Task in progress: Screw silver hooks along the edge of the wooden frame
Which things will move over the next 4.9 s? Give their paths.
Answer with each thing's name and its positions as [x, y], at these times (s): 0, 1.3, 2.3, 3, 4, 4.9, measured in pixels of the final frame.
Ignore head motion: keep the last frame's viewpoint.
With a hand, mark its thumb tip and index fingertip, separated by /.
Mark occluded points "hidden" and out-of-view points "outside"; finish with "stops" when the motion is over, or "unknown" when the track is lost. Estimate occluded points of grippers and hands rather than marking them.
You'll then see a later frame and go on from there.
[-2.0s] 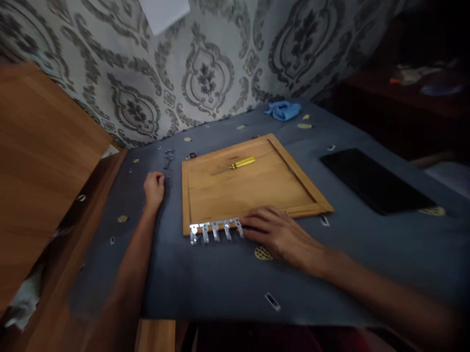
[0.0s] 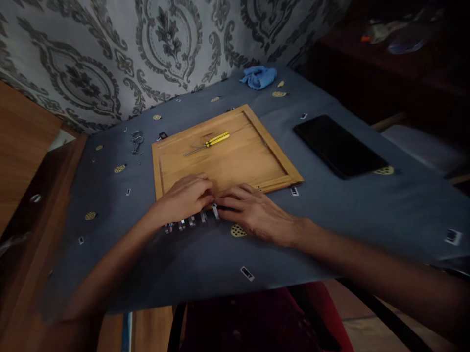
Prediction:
left hand: [210, 196]/[209, 202] [221, 222]/[211, 183] [220, 220]/[208, 181] stops

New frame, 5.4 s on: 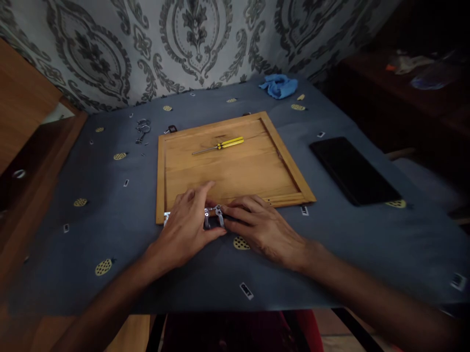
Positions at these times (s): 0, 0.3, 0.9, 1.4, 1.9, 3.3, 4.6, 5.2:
left hand: [219, 227]/[215, 183] [218, 228]/[214, 182] [172, 184]/[167, 167] [205, 236]/[206, 195] [223, 237]/[217, 189] [221, 228]/[217, 187] stops

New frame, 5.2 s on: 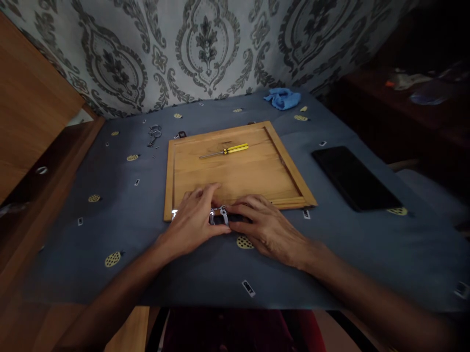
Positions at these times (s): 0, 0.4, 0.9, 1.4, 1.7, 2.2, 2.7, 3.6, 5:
yellow and black screwdriver: [228, 151] [228, 151] [228, 151] [229, 148] [230, 152] [262, 137] [245, 178] [232, 185] [224, 190]
right hand: [237, 225]/[227, 230] [244, 215]/[230, 220] [255, 204]/[237, 206] [239, 160]/[228, 152] [241, 151]/[233, 149] [263, 130]/[276, 138] [253, 168]/[259, 172] [236, 177]/[242, 180] [213, 196]/[228, 188]

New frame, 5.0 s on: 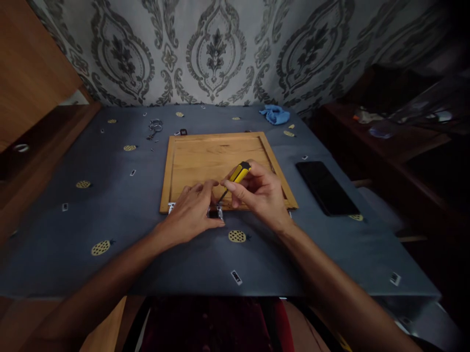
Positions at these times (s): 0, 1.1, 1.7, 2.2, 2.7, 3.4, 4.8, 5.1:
right hand: [220, 186]/[231, 183] [217, 194]/[229, 191] [218, 192]/[231, 189] [222, 184]/[235, 186] [221, 186]/[226, 179] [226, 182]/[244, 184] [223, 191]/[235, 185] [224, 192]/[228, 187]

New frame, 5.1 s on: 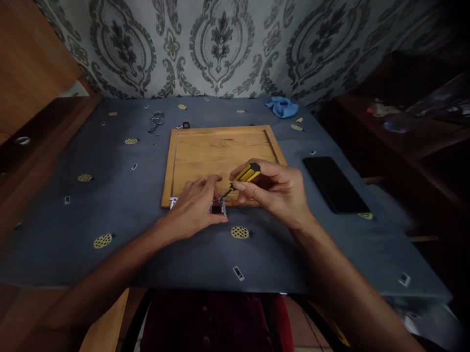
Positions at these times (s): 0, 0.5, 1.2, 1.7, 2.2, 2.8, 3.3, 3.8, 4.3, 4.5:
yellow and black screwdriver: [242, 179] [250, 178] [242, 178] [244, 178] [257, 175] [245, 178] [243, 181] [244, 183] [245, 183] [240, 183]
right hand: [228, 187]/[232, 182] [231, 180]/[250, 183] [229, 189]/[233, 185] [230, 191]/[232, 177] [234, 180]/[253, 181] [224, 188]/[243, 186] [230, 196]/[239, 185] [236, 200]/[232, 190] [231, 198]/[237, 188] [230, 200]/[233, 190]

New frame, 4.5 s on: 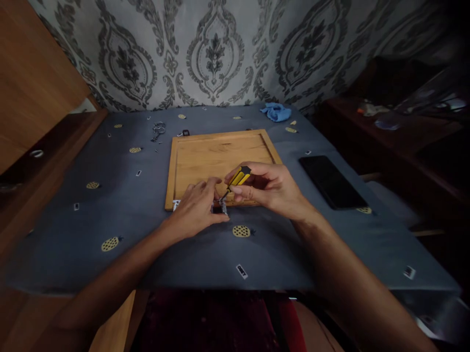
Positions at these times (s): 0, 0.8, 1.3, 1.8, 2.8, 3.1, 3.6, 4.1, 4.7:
right hand: [228, 196]/[231, 188] [224, 190]/[231, 180] [222, 188]/[239, 184] [225, 181]/[243, 183] [222, 188]/[234, 188] [224, 186]/[239, 191] [226, 186]/[239, 191] [225, 186]/[236, 192] [223, 187]/[231, 186]

